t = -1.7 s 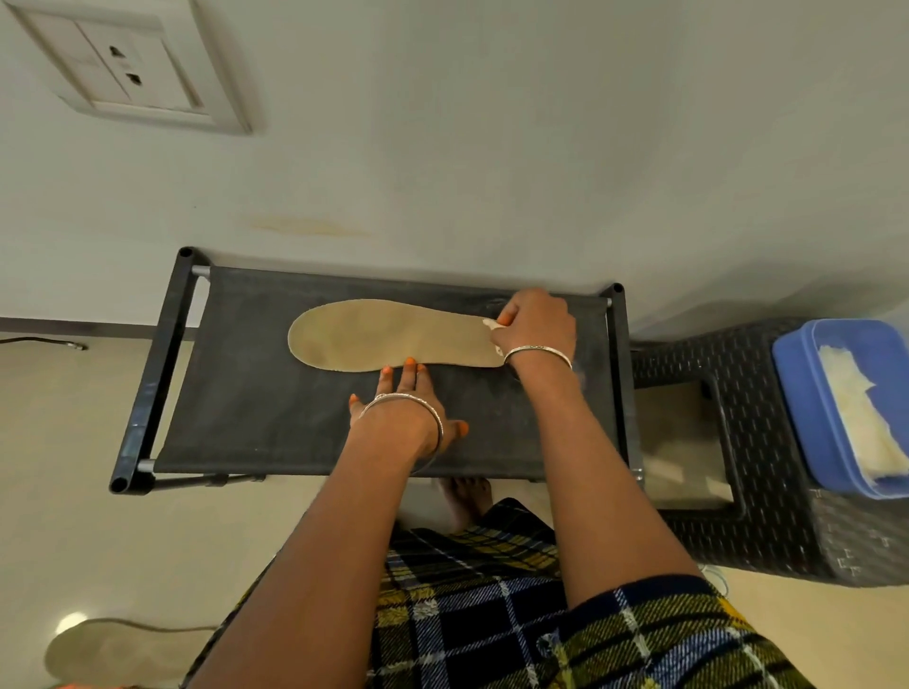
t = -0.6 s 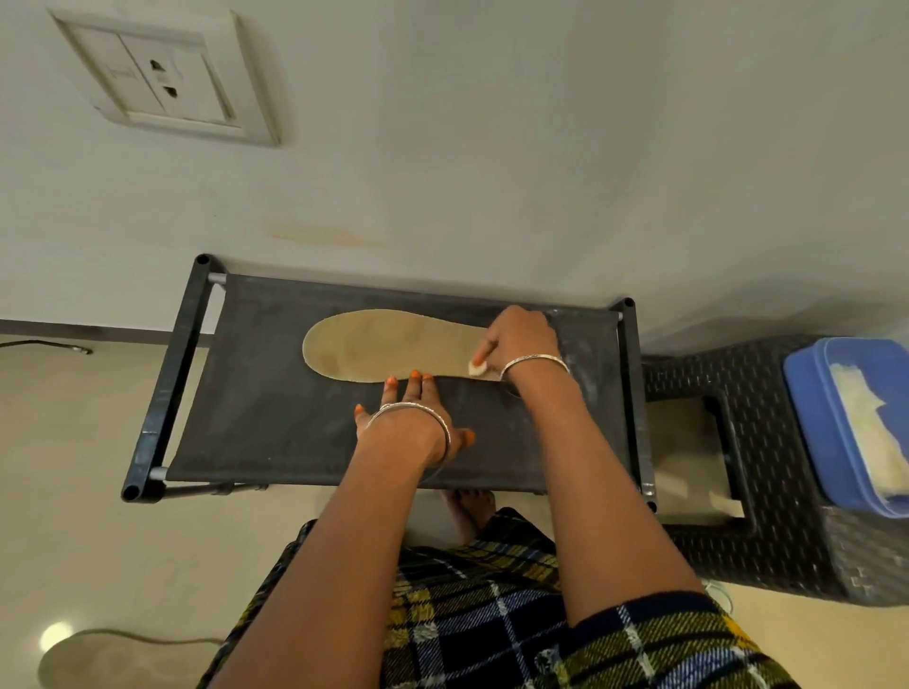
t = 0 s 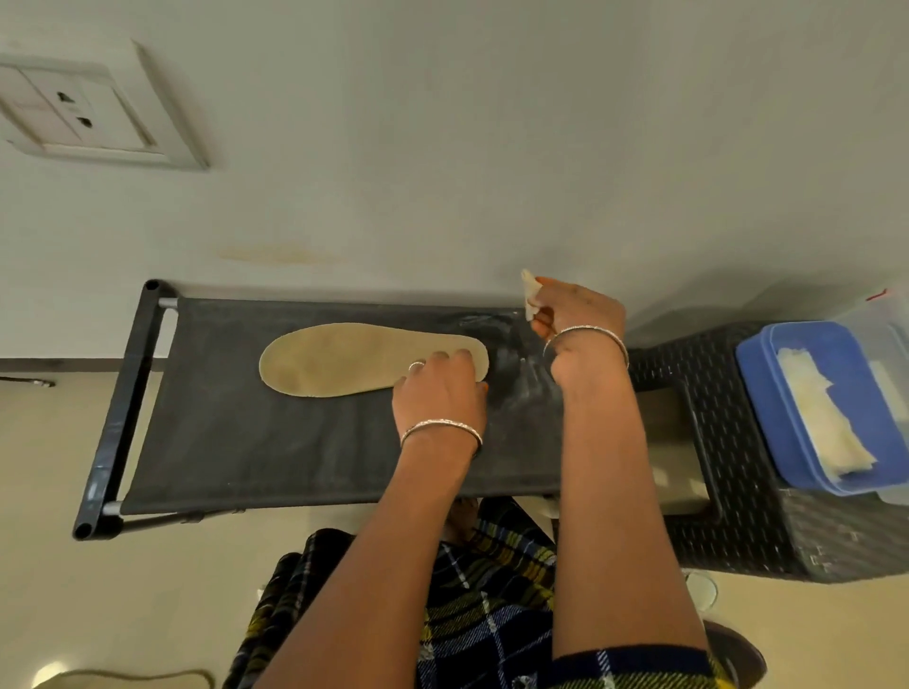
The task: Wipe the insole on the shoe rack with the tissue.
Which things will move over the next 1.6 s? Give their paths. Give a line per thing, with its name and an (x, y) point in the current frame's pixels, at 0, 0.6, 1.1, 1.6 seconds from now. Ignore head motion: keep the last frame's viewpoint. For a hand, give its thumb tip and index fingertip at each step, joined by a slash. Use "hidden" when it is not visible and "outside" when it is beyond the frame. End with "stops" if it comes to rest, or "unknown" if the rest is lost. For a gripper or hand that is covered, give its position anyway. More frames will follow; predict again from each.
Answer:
crumpled white tissue: (531, 294) (524, 268) (478, 342) outside
beige insole: (369, 358) (359, 357) (307, 400) outside
left hand: (480, 378)/(463, 363) (475, 383)/(473, 373) (389, 436)/(386, 437) outside
right hand: (526, 294)/(532, 285) (528, 275)/(532, 274) (482, 356)/(483, 347) outside

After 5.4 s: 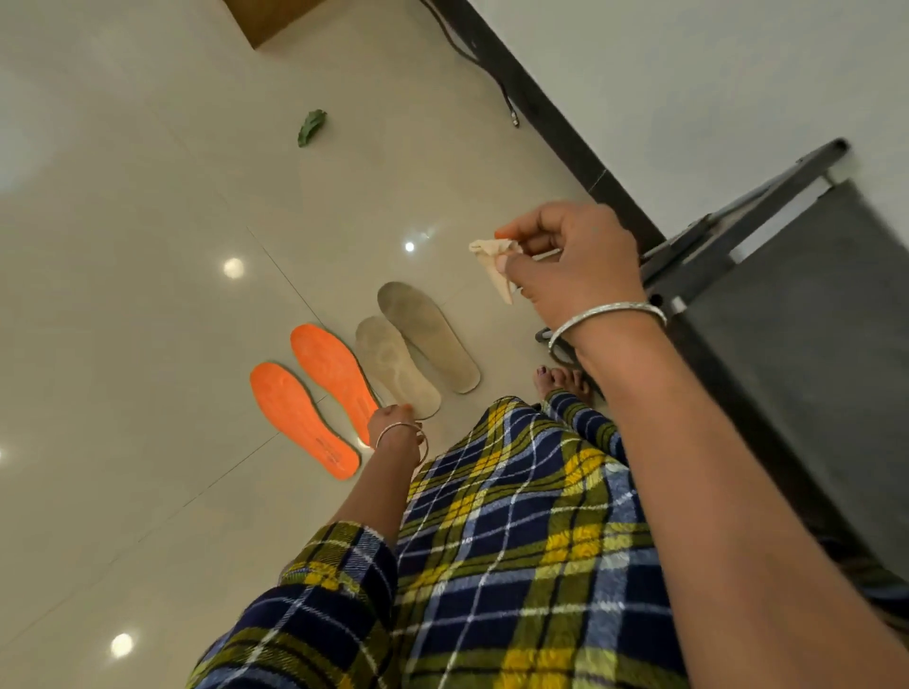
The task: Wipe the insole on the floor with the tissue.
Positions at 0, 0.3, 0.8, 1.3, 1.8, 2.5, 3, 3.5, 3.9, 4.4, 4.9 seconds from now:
crumpled white tissue: (494, 261) (524, 322) outside hidden outside outside outside outside outside outside outside
beige insole with pale markings: (398, 368) (407, 378) (566, 465) hidden outside outside outside stops
left hand: (408, 411)/(412, 415) (399, 417)/(402, 426) (462, 505)/(466, 514) outside outside outside outside outside outside outside outside
right hand: (492, 251)/(495, 235) (532, 316)/(532, 295) outside unknown

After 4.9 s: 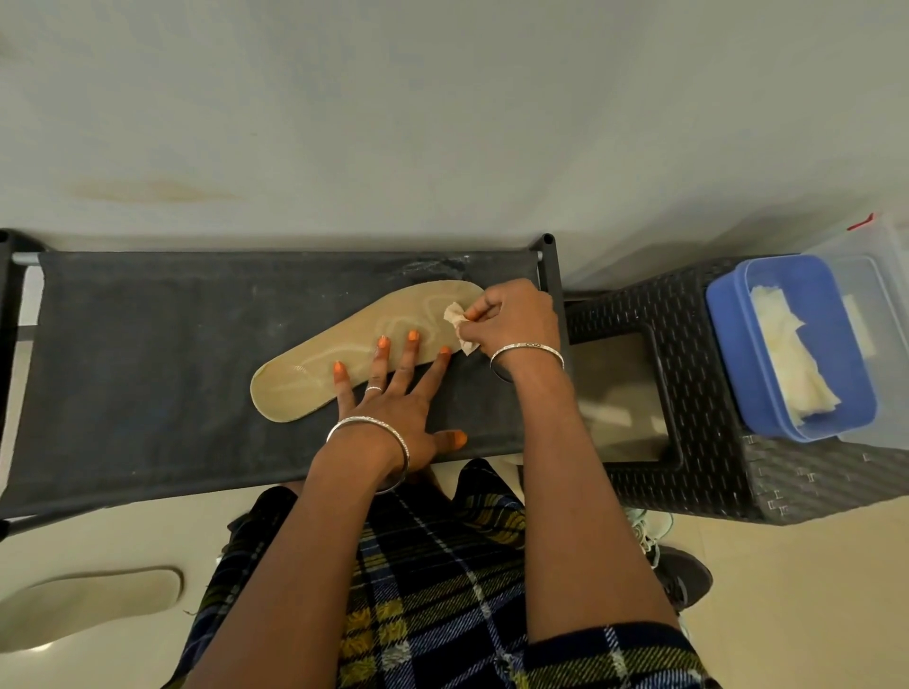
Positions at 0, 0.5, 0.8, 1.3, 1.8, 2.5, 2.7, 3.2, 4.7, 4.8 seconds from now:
crumpled white tissue: (460, 324) (480, 312) (473, 311) (470, 310) (448, 297) (428, 305) (478, 296) (449, 287) (464, 289) (471, 293)
left hand: (461, 432)/(446, 344) (459, 430)/(444, 344) (456, 429)/(443, 344) (458, 427)/(444, 342) (451, 422)/(443, 345) (445, 411)/(439, 344) (443, 412)/(437, 344) (442, 411)/(438, 344) (443, 426)/(432, 347) (445, 426)/(432, 347)
right hand: (458, 328)/(462, 321) (477, 307)/(482, 303) (464, 308)/(471, 301) (465, 311)/(469, 303) (454, 298)/(447, 290) (445, 303)/(428, 298) (494, 296)/(477, 286) (458, 291)/(453, 287) (480, 290)/(464, 286) (481, 291)/(471, 287)

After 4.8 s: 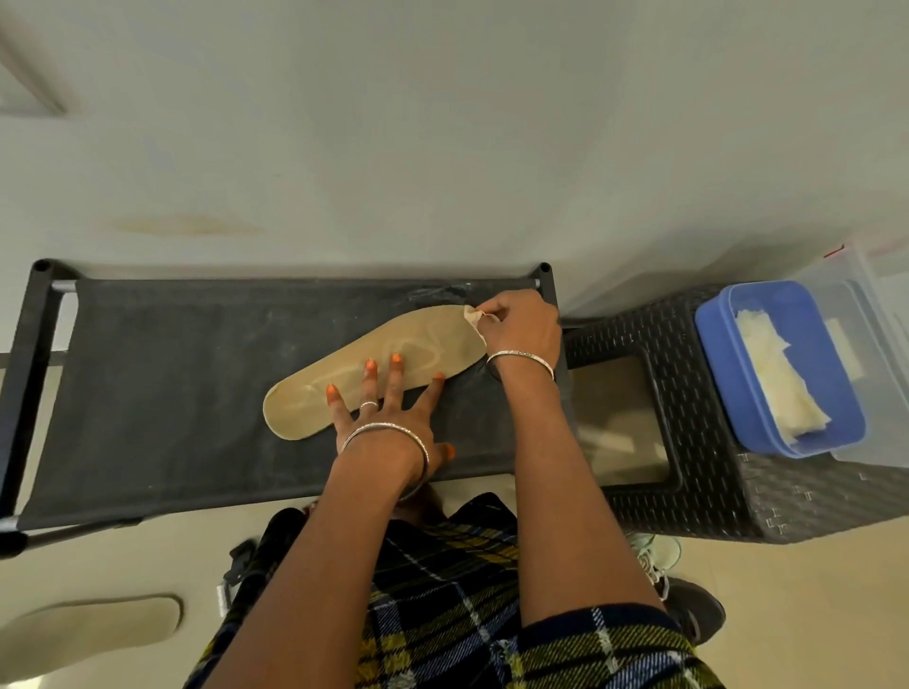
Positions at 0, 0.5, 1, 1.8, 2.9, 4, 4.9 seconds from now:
crumpled white tissue: (473, 318) (494, 341) (482, 330) (432, 335) (439, 327) (474, 327) (491, 313)
right hand: (483, 316)/(473, 312) (495, 327)/(496, 324) (483, 321)/(482, 322) (431, 334)/(432, 330) (442, 330)/(440, 324) (481, 317)/(477, 312) (495, 309)/(494, 309)

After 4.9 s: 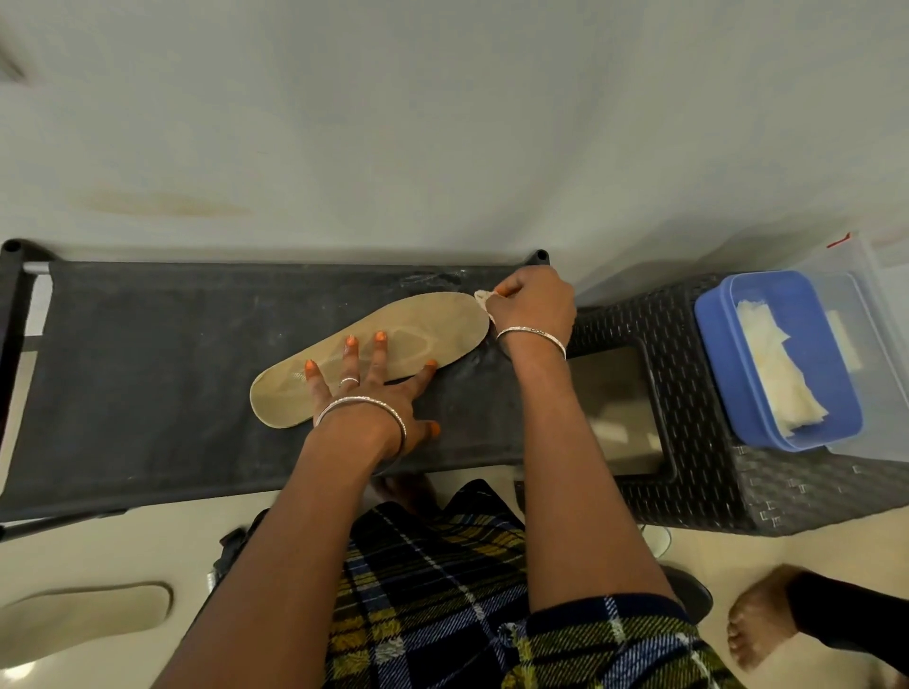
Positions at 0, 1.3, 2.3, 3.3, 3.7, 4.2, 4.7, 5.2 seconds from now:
crumpled white tissue: (484, 301) (442, 350) (475, 322) (456, 345) (475, 339) (461, 311) (461, 305) (478, 307)
left hand: (431, 425)/(429, 357) (434, 423)/(432, 356) (451, 421)/(447, 357) stops
right hand: (489, 297)/(488, 297) (440, 340)/(453, 329) (478, 312)/(479, 307) (448, 344)/(462, 329) (469, 336)/(480, 326) (457, 304)/(459, 304) (470, 298)/(460, 295) (483, 300)/(476, 298)

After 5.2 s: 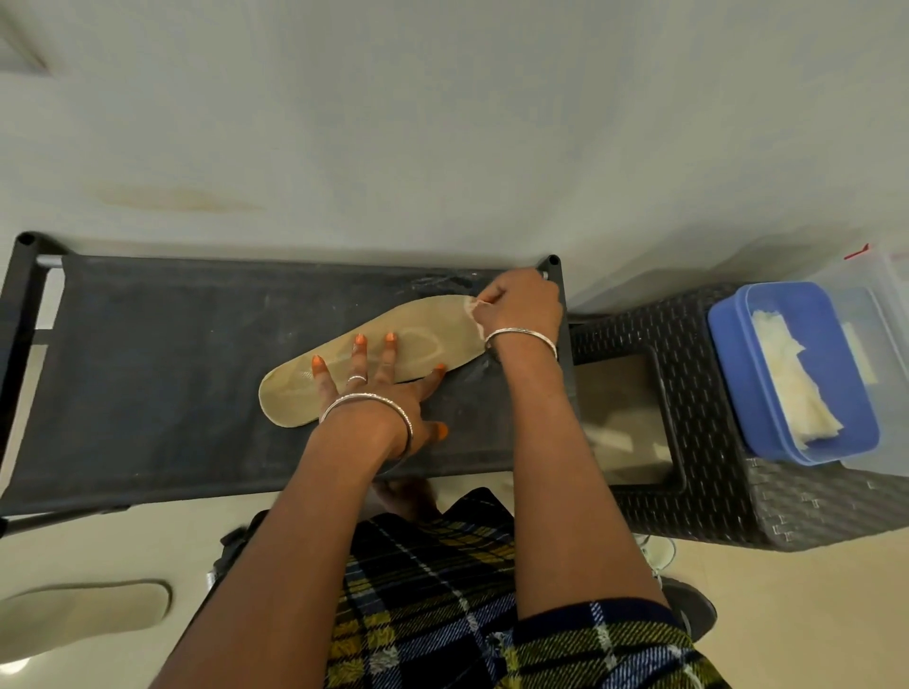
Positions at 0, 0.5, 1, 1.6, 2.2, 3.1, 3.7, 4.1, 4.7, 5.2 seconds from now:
crumpled white tissue: (473, 311) (430, 314) (440, 333) (445, 360) (422, 316) (425, 321) (434, 355) (416, 345) (436, 325) (438, 315)
left hand: (440, 425)/(439, 360) (435, 434)/(433, 364) (430, 433)/(427, 366) (420, 434)/(419, 364) (421, 433)/(419, 366) (420, 433)/(421, 367) (419, 433)/(419, 367) (415, 436)/(415, 370) (409, 434)/(413, 371) (409, 432)/(410, 369)
right hand: (478, 304)/(472, 302) (432, 309)/(431, 306) (441, 326)/(445, 319) (442, 347)/(456, 328) (424, 311)/(426, 307) (432, 314)/(429, 306) (422, 346)/(438, 327) (415, 337)/(422, 325) (436, 312)/(437, 309) (442, 307)/(435, 305)

